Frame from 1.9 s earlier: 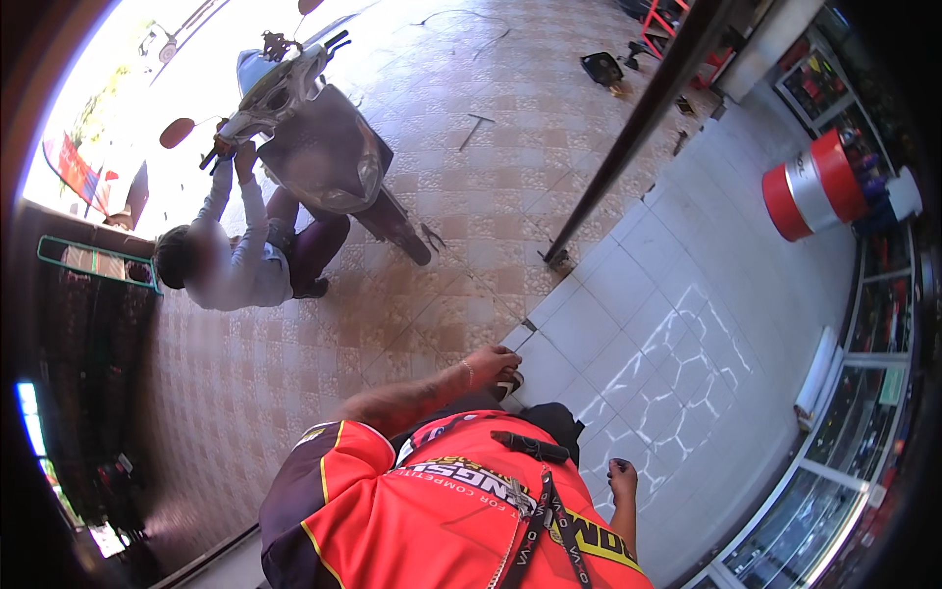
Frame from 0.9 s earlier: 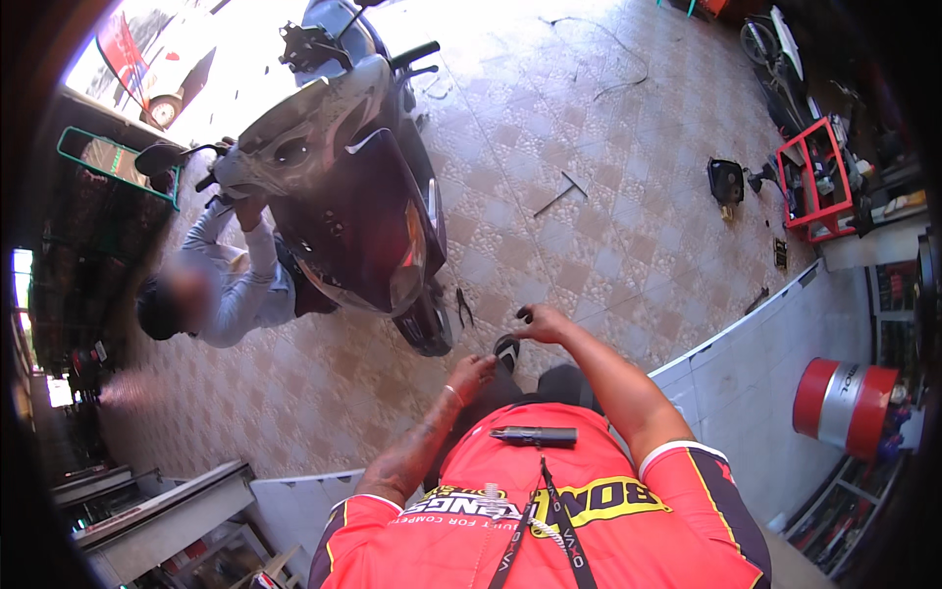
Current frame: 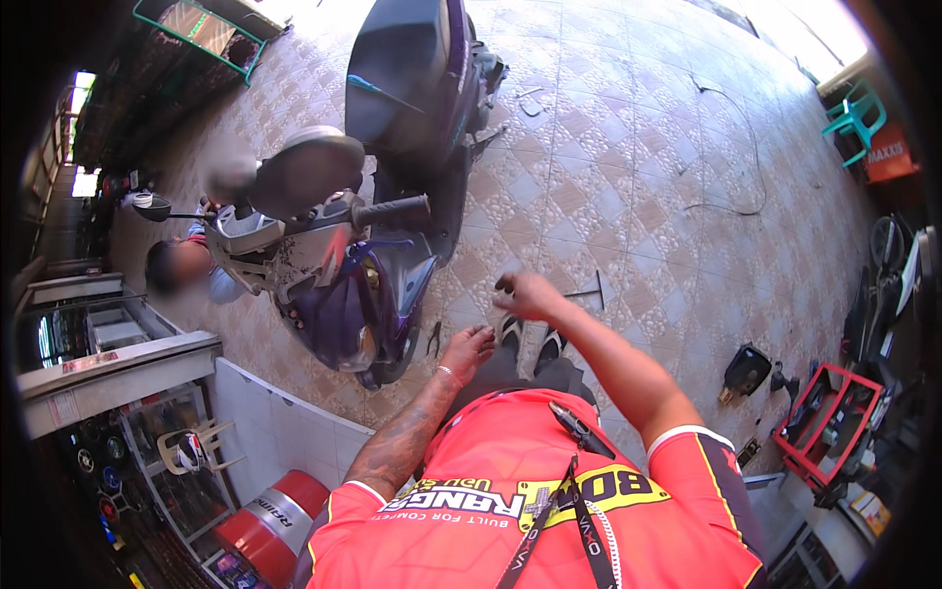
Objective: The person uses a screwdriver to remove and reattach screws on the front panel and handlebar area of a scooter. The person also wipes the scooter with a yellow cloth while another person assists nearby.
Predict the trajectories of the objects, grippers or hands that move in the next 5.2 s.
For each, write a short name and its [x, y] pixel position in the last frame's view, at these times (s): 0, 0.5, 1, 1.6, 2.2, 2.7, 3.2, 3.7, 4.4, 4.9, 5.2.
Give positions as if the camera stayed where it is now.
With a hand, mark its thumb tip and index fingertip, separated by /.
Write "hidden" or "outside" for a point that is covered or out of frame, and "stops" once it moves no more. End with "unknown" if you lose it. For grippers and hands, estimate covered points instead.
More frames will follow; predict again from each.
teal-handled screwdriver: hidden [383, 87] [378, 93] [507, 78] [529, 132] [468, 122] [492, 128] [491, 133] [418, 188] [395, 210] [391, 210]
left hand: [490, 328]/[489, 331] [451, 296]/[450, 299] [473, 279]/[476, 285] [470, 224]/[474, 228] [456, 212]/[460, 214] [450, 226]/[456, 224] [433, 222]/[438, 216] [427, 224]/[433, 218] [351, 248]/[352, 246] [332, 255]/[325, 257] [332, 252]/[326, 253]
right hand: [495, 305]/[501, 288] [429, 148]/[451, 133] [404, 122]/[412, 134] [511, 85]/[521, 97] [483, 111]/[492, 125] [525, 157]/[507, 156] [553, 150]/[545, 163] [553, 159]/[540, 163] [465, 201]/[462, 218] [433, 223]/[431, 239] [431, 226]/[429, 243]

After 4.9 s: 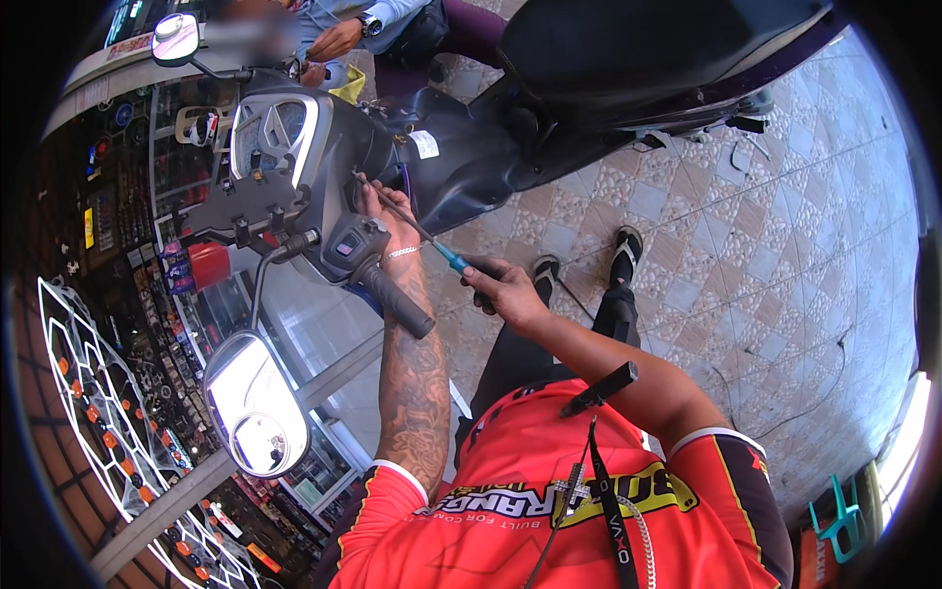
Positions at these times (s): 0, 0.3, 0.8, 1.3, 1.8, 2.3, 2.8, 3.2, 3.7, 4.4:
left hand: [363, 189]/[360, 177] [364, 187]/[361, 177] [363, 185]/[361, 173] [368, 187]/[362, 179] [373, 185]/[367, 177] [376, 184]/[368, 178] [376, 183]/[370, 177] [377, 182]/[372, 176] [377, 181]/[376, 174] [375, 180]/[380, 174]
right hand: [465, 271]/[460, 263] [460, 270]/[455, 264] [453, 279]/[463, 261] [452, 268]/[458, 270] [456, 265]/[460, 279] [454, 268]/[461, 270] [464, 257]/[466, 267] [467, 253]/[460, 272] [459, 250]/[462, 265] [445, 257]/[448, 260]

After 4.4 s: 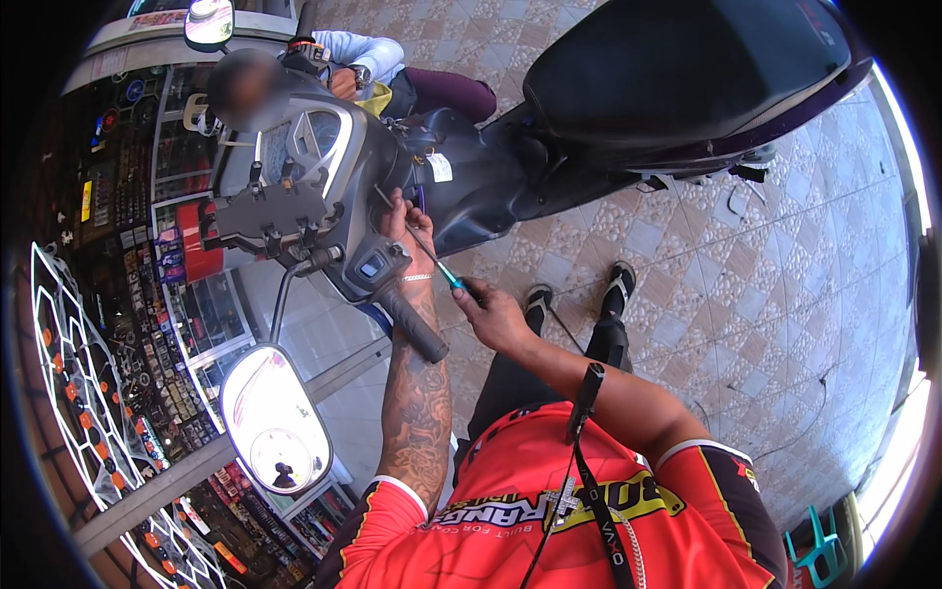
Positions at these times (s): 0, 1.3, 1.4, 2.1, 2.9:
teal-handled screwdriver: [434, 259] [438, 260] [458, 261] [575, 234] [818, 210]
left hand: [394, 200]/[398, 194] [403, 214]/[409, 207] [403, 212]/[412, 204] [577, 269]/[586, 257] [792, 237]/[795, 237]
right hand: [457, 284]/[457, 286] [468, 289]/[462, 306] [492, 288]/[488, 303] [582, 309]/[600, 283] [791, 250]/[799, 249]

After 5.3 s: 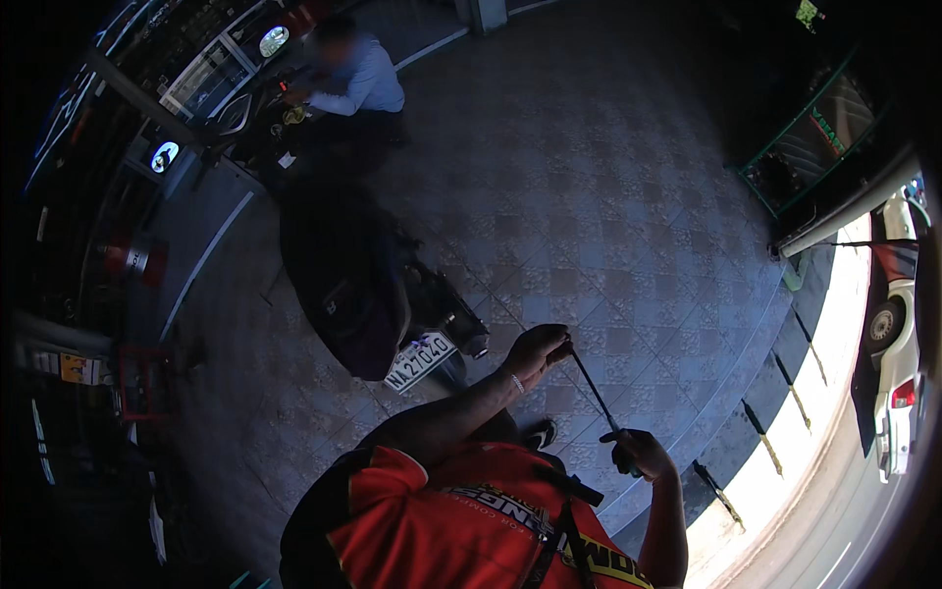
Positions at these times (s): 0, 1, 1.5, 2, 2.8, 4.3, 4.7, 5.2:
teal-handled screwdriver: [603, 408] [573, 162] [472, 95] [394, 83] [324, 106] [308, 110] stops
left hand: [560, 334]/[564, 330] [509, 159]/[507, 158] [414, 114]/[412, 117] [342, 110]/[344, 110] [289, 134]/[283, 137] [278, 125]/[275, 127] stops
right hand: [619, 432]/[604, 444] [615, 170]/[605, 168] [502, 85]/[498, 89] [415, 68]/[417, 76] [333, 84]/[338, 93] [321, 99]/[323, 102] stops

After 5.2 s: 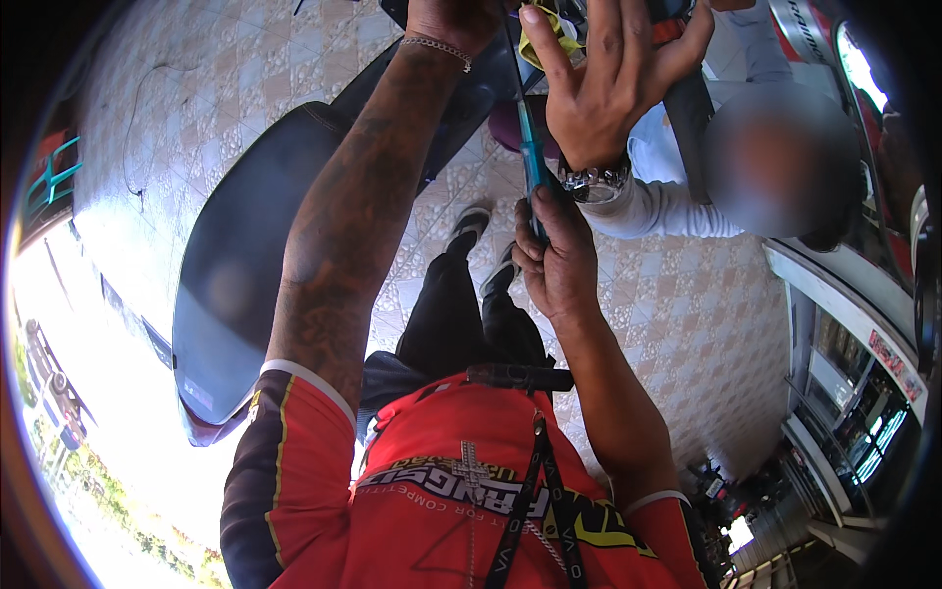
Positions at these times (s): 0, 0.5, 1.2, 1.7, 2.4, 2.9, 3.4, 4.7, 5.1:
teal-handled screwdriver: [524, 112] [504, 120] [520, 151] [541, 104] [587, 99] [591, 92] [537, 103] [573, 93] [561, 97]
right hand: [541, 194]/[533, 194] [516, 193]/[508, 200] [535, 191]/[527, 193] [570, 184]/[561, 169] [617, 164]/[609, 150] [610, 170]/[632, 143] [579, 185]/[547, 186] [595, 170]/[604, 159] [592, 166]/[587, 160]

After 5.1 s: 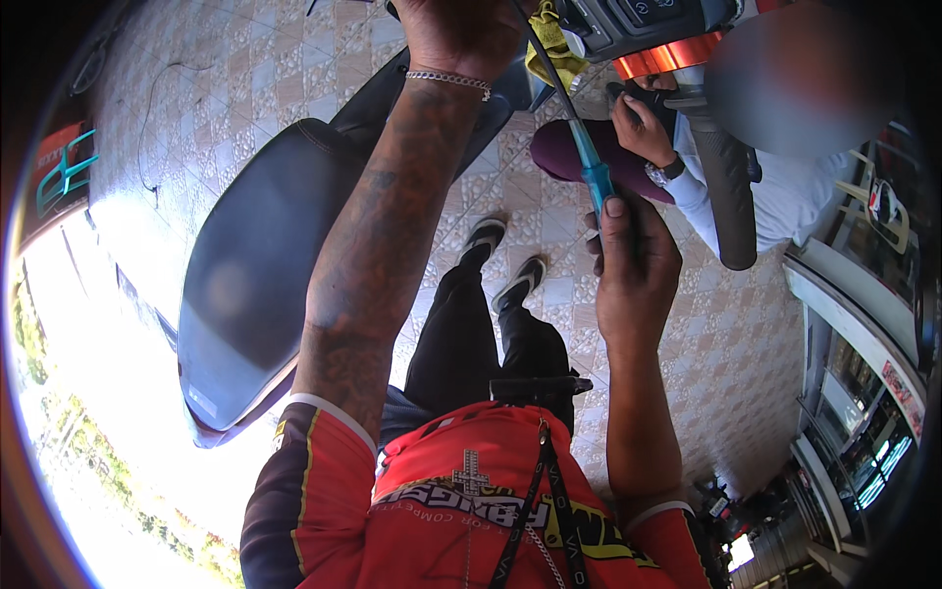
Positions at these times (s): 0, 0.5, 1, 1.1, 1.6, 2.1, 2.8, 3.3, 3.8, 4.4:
teal-handled screwdriver: [575, 124] [587, 121] [538, 136] [537, 136] [588, 120] [570, 128] [558, 122] [517, 129] [538, 113] [553, 120]
left hand: outside outside outside outside outside [512, 9]/outside outside/[528, 4] outside outside outside
right hand: [608, 206]/[603, 195] [621, 194]/[614, 191] [560, 208]/[550, 201] [566, 204]/[544, 197] [622, 197]/[606, 180] [598, 196]/[586, 180] [513, 13]/outside outside outside [562, 275]/[594, 221]

